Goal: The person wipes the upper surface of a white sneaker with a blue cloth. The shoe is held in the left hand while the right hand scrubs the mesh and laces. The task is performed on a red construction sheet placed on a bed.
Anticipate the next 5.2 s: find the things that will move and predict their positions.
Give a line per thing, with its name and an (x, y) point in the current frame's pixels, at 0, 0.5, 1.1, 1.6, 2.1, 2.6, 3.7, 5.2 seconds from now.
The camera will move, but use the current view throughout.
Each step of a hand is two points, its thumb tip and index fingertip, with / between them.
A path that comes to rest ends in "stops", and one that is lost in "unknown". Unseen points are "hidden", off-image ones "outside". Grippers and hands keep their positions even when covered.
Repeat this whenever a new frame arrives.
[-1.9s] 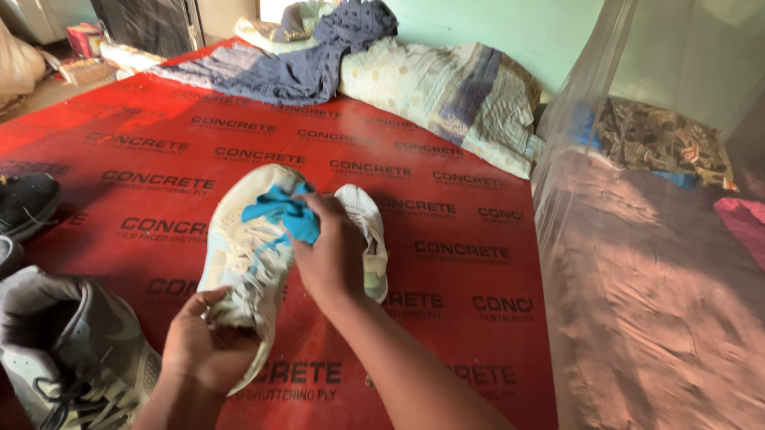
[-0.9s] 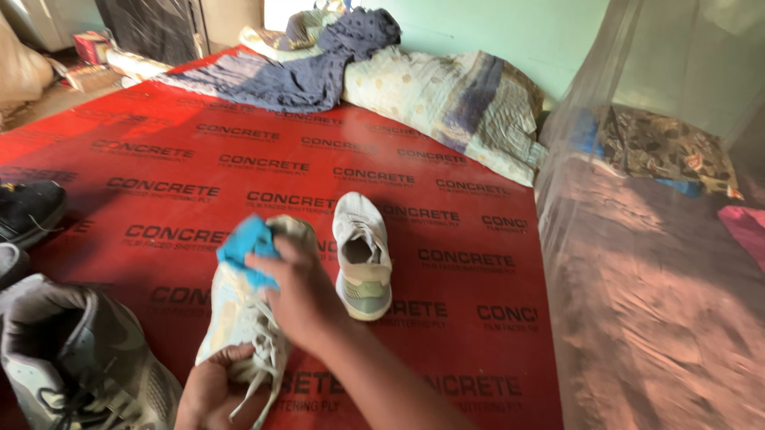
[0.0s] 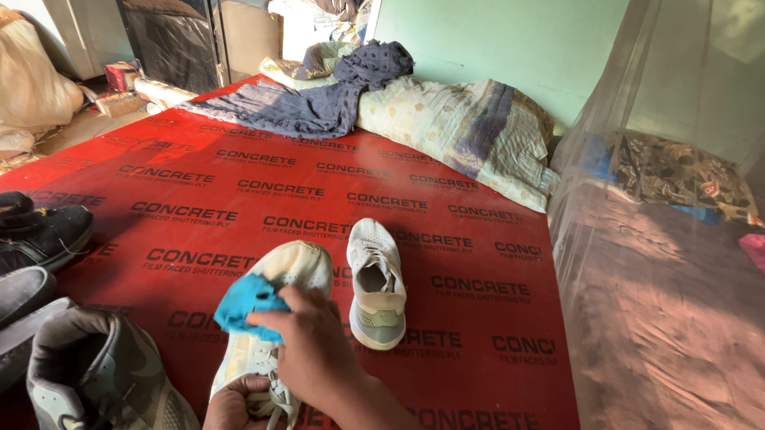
white sneaker: (265, 346) (267, 335) (264, 330) (262, 331) (260, 335) (260, 338) (253, 319) (239, 279)
blue cloth: (250, 306) (273, 231) (260, 265) (265, 231) (263, 260) (261, 253) (275, 211) (187, 313)
left hand: (266, 380)/(281, 357) (267, 377)/(278, 349) (267, 374)/(275, 341) (264, 376)/(273, 342) (261, 379)/(269, 347) (259, 377)/(277, 345) (249, 365)/(267, 333) (240, 365)/(250, 335)
right hand: (282, 342)/(250, 320) (305, 264)/(281, 211) (290, 307)/(259, 265) (296, 263)/(269, 224) (290, 281)/(264, 248) (291, 284)/(262, 230) (292, 242)/(275, 200) (212, 346)/(181, 331)

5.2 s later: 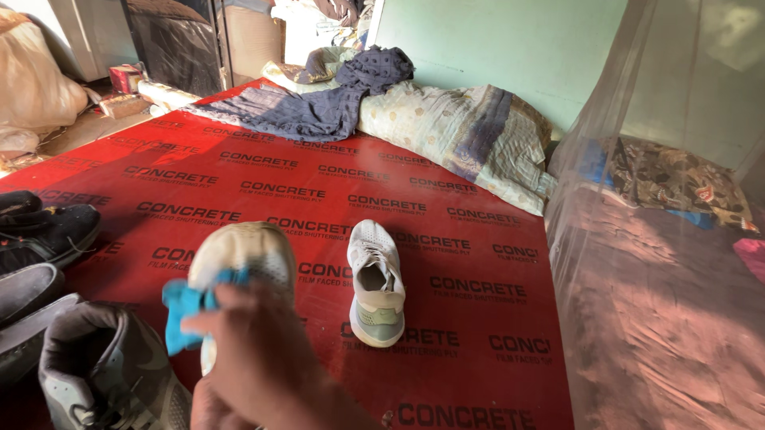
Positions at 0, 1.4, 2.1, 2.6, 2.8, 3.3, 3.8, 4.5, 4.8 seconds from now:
white sneaker: (243, 277) (252, 304) (225, 313) (224, 326) (209, 316) (238, 330) (250, 326) (236, 321) (231, 317)
blue cloth: (195, 308) (234, 338) (249, 360) (225, 256) (244, 344) (250, 256) (292, 314) (273, 324) (249, 245)
left hand: (243, 360)/(253, 331) (256, 371)/(260, 345) (242, 372)/(251, 344) (233, 371)/(247, 338) (224, 370)/(236, 340) (242, 372)/(250, 337) (251, 371)/(255, 338) (242, 364)/(256, 334) (241, 357)/(251, 322)
right hand: (219, 339)/(190, 325) (268, 336)/(225, 331) (283, 361)/(242, 365) (264, 293)/(229, 260) (271, 356)/(239, 349) (273, 283)/(249, 255) (305, 315)/(287, 306) (292, 326)/(270, 313) (268, 286)/(250, 244)

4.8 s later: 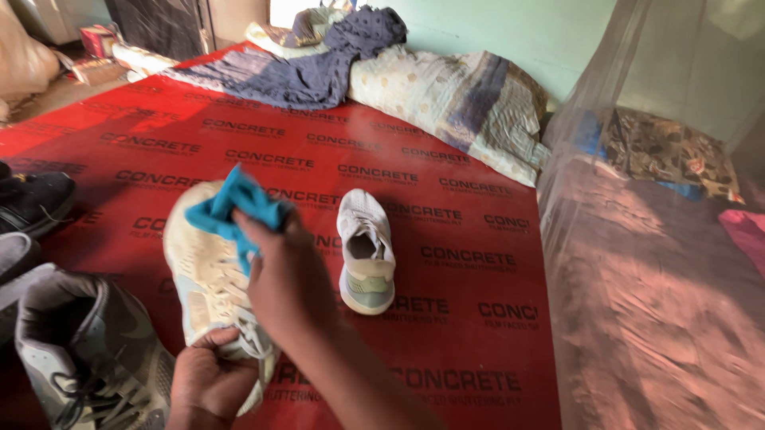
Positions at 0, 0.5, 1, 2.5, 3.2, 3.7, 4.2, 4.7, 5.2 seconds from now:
white sneaker: (219, 290) (215, 287) (206, 276) (303, 371) (311, 361) (312, 368) (304, 367) (299, 364) (299, 360)
blue cloth: (235, 213) (237, 239) (233, 285) (302, 333) (349, 318) (314, 344) (327, 313) (314, 328) (316, 332)
left hand: (229, 330)/(240, 296) (229, 324)/(234, 299) (229, 321)/(228, 305) (287, 370)/(299, 371) (286, 372)/(302, 369) (286, 363)/(307, 356) (293, 377)/(301, 371) (311, 381)/(309, 378) (297, 368)/(301, 369)
right hand: (256, 256)/(237, 211) (262, 266)/(241, 246) (263, 323)/(240, 300) (320, 348)/(303, 337) (369, 324)/(350, 315) (338, 358)/(318, 345) (341, 330)/(328, 306) (339, 369)/(319, 340) (340, 347)/(323, 341)

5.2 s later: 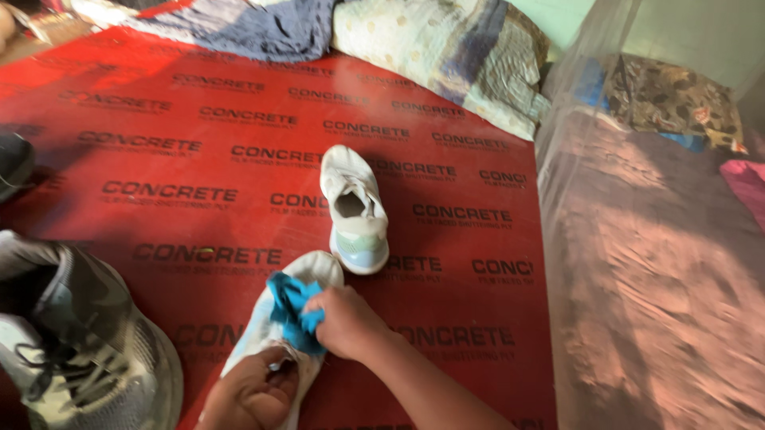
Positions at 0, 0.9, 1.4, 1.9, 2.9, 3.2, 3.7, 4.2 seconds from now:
white sneaker: (282, 338) (280, 340) (279, 341) (275, 339) (275, 338) (277, 336) (274, 340) (267, 341)
blue cloth: (295, 309) (284, 310) (302, 315) (314, 315) (284, 300) (280, 366) (282, 295) (253, 345)
left hand: (280, 346)/(285, 347) (253, 350)/(269, 348) (254, 354)/(273, 352) (277, 370)/(281, 353) (257, 338)/(255, 337) (253, 336)/(254, 333) (246, 339)/(250, 336) (226, 340)/(232, 334)
right hand: (321, 324)/(303, 318) (315, 319)/(298, 309) (321, 328)/(302, 324) (326, 322)/(313, 303) (304, 307)/(288, 290) (292, 364)/(271, 351) (298, 303)/(286, 284) (275, 344)/(260, 322)

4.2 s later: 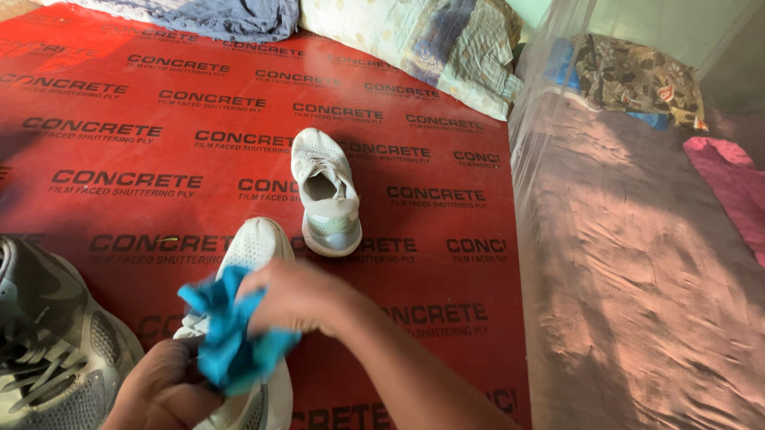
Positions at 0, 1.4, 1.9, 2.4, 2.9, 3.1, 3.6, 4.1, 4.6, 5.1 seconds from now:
white sneaker: (249, 328) (305, 318) (326, 287) (337, 249) (343, 249) (359, 258) (359, 268) (374, 275) stops
blue cloth: (233, 331) (325, 278) (361, 260) (354, 201) (350, 259) (378, 278) (381, 268) (408, 227) (391, 225) (388, 228)
left hand: (206, 328)/(212, 322) (288, 300)/(289, 303) (327, 295)/(327, 295) (310, 234)/(316, 231) (322, 231)/(332, 239) (345, 254)/(353, 265) (341, 283)/(347, 288) (365, 279)/(363, 287) (369, 281)/(366, 282) (369, 280)/(366, 281)
right hand: (256, 329)/(240, 308) (349, 311)/(320, 294) (383, 306)/(358, 262) (365, 238)/(354, 198) (371, 282)/(364, 272) (394, 296)/(383, 270) (384, 312)/(381, 273) (414, 252)/(414, 234) (410, 241)/(397, 207) (410, 244)/(385, 223)

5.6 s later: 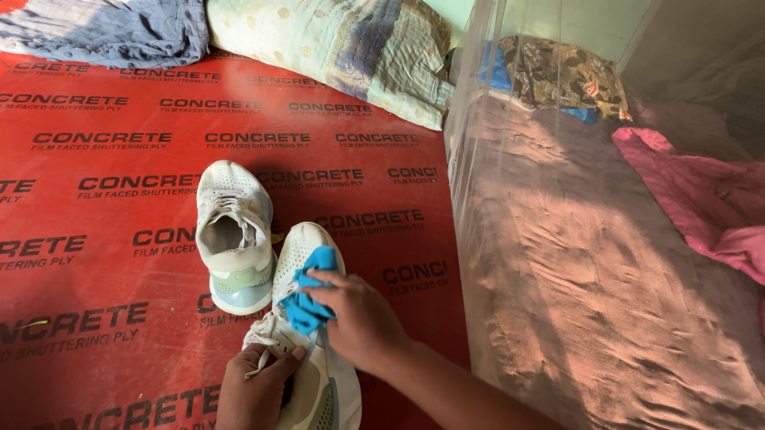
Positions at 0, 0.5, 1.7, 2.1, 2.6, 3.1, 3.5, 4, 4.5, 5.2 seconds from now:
white sneaker: (311, 334) (310, 336) (303, 339) (302, 342) (301, 342) (295, 329) (289, 333) (292, 338) (293, 336) (330, 314)
blue cloth: (310, 294) (316, 315) (298, 304) (308, 332) (304, 314) (298, 286) (300, 326) (304, 318) (304, 324) (372, 315)
left hand: (299, 348)/(299, 347) (297, 350)/(299, 348) (294, 346)/(295, 347) (292, 352)/(293, 350) (295, 347)/(293, 353) (285, 331)/(285, 336) (277, 337)/(281, 336) (284, 339)/(284, 350) (311, 386)/(294, 380) (328, 292)/(333, 316)
right hand: (336, 315)/(302, 294) (320, 305)/(313, 282) (300, 313)/(289, 303) (299, 344)/(299, 335) (302, 318)/(301, 309) (296, 290)/(293, 279) (291, 342)/(295, 328) (298, 325)/(301, 313) (297, 332)/(301, 317) (378, 327)/(368, 321)

